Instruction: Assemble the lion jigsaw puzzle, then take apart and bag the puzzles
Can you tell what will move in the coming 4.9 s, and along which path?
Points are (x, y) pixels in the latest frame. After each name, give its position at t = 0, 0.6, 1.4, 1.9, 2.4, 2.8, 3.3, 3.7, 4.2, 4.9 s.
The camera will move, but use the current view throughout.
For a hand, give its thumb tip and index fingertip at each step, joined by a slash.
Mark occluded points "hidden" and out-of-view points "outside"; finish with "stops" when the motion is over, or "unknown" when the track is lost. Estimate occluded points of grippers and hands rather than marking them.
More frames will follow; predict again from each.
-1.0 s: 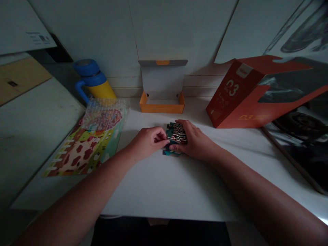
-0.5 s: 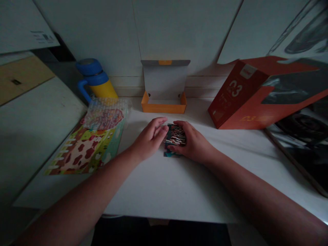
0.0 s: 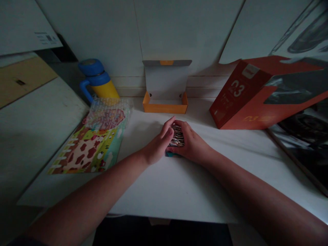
stack of jigsaw pieces: (177, 135) (192, 124) (185, 133) (184, 135) (183, 137) (180, 138) (180, 138) (183, 132) (186, 130) (189, 127)
teal rabbit jigsaw section: (172, 153) (172, 153) (166, 157) stops
left hand: (172, 128)/(177, 117) (167, 134)/(167, 126) (163, 152)/(160, 136) (164, 151)/(162, 133) (167, 138)/(161, 134) (169, 139)/(167, 136) (172, 138)/(171, 136) (169, 134)/(168, 130) (171, 153)/(166, 137) (170, 142)/(164, 136)
right hand: (167, 149)/(171, 123) (183, 127)/(190, 115) (185, 128)/(181, 122) (184, 129)/(179, 124) (182, 138)/(176, 127) (179, 145)/(173, 127) (178, 143)/(173, 125) (180, 134)/(179, 122) (182, 129)/(183, 120) (185, 125)/(188, 118)

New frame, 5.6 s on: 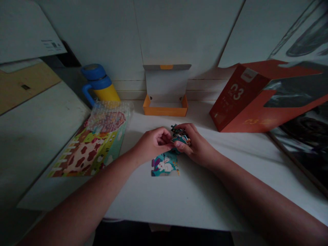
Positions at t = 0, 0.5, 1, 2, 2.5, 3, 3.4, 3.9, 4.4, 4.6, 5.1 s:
stack of jigsaw pieces: (180, 137) (185, 133) (183, 135) (187, 130) (186, 132) (184, 133) (181, 141) (182, 146) (177, 148) stops
teal rabbit jigsaw section: (165, 163) (165, 163) (165, 163) (166, 164) (165, 164) (165, 163) (163, 154) (159, 150) (157, 144) (153, 134) (154, 132)
left hand: (176, 148)/(169, 141) (171, 141)/(171, 135) (172, 145)/(184, 135) (162, 168)/(161, 151) (161, 169)/(161, 150) (161, 164)/(163, 154) (162, 154)/(163, 146) (160, 148)/(162, 145) (164, 142)/(159, 142) (164, 136)/(159, 135) (167, 133)/(161, 134)
right hand: (175, 144)/(175, 130) (177, 142)/(179, 125) (176, 144)/(177, 126) (177, 139)/(183, 123) (176, 142)/(181, 123) (182, 140)/(180, 124) (185, 144)/(175, 132) (194, 142)/(172, 132) (184, 149)/(170, 139) (180, 150)/(169, 138) (180, 149)/(169, 138)

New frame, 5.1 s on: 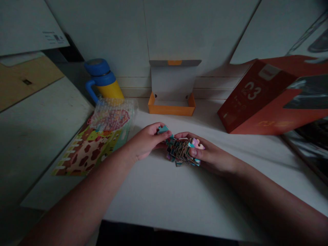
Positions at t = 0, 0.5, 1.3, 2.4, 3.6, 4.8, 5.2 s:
stack of jigsaw pieces: (184, 150) (190, 142) (192, 131) (183, 139) (182, 141) (187, 138) (198, 126)
teal rabbit jigsaw section: (163, 133) (167, 134) (181, 154) hidden hidden hidden (179, 152)
left hand: (176, 133)/(168, 134) (171, 128)/(170, 130) (185, 157)/(184, 154) (187, 161)/(178, 127) (184, 159)/(183, 129) (184, 166)/(179, 120) (181, 160)/(176, 138)
right hand: (191, 152)/(177, 139) (202, 139)/(187, 130) (189, 133)/(191, 125) (178, 152)/(182, 131) (174, 158)/(180, 131) (180, 150)/(184, 125) (192, 130)/(200, 117)

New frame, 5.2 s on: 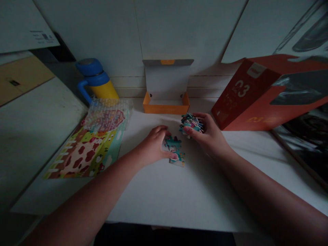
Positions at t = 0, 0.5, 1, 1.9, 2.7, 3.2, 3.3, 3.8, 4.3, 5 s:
stack of jigsaw pieces: (192, 124) (194, 123) (191, 125) (190, 128) (176, 144) stops
teal rabbit jigsaw section: (175, 150) (177, 152) (177, 159) (163, 139) (166, 133) hidden hidden hidden hidden hidden
left hand: (176, 158)/(171, 137) (176, 145)/(173, 140) (180, 173)/(177, 152) (169, 147)/(165, 138) (162, 137)/(168, 134) (165, 138)/(172, 133) (166, 138)/(172, 131) (140, 123)/(136, 119) (136, 124)/(127, 121) (135, 125)/(127, 125)
right hand: (186, 128)/(194, 116) (187, 127)/(195, 115) (185, 131)/(192, 116) (186, 136)/(190, 118) (173, 165)/(172, 129) (172, 166)/(172, 126) (172, 165)/(172, 126) (172, 163)/(172, 128) stops

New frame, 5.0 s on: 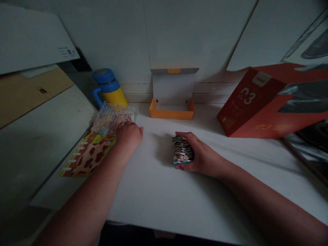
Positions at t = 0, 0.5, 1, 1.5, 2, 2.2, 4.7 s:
stack of jigsaw pieces: (182, 150) (183, 150) (183, 150) (184, 149) (197, 142) (195, 135) (190, 142)
clear bubble wrap bag: (115, 119) (114, 119) (116, 118) (115, 101) (189, 102) (188, 111) (200, 150)
left hand: (142, 129)/(134, 128) (143, 129)/(135, 129) (141, 123)/(133, 119) (146, 118)/(143, 100) (171, 143)/(185, 125) (177, 150)/(194, 134) (186, 154)/(195, 140)
right hand: (177, 169)/(176, 135) (177, 169)/(175, 135) (177, 169)/(176, 134) (180, 169)/(177, 134) (198, 164)/(191, 125) (185, 153)/(190, 125) (208, 170)/(199, 135)

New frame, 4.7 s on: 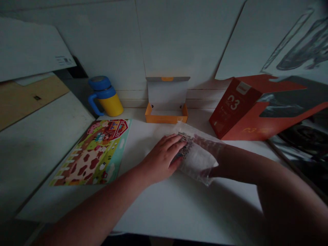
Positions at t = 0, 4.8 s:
left hand: (180, 158)/(188, 144) (105, 133)/(90, 136)
right hand: (202, 173)/(192, 139) (175, 148)/(176, 152)

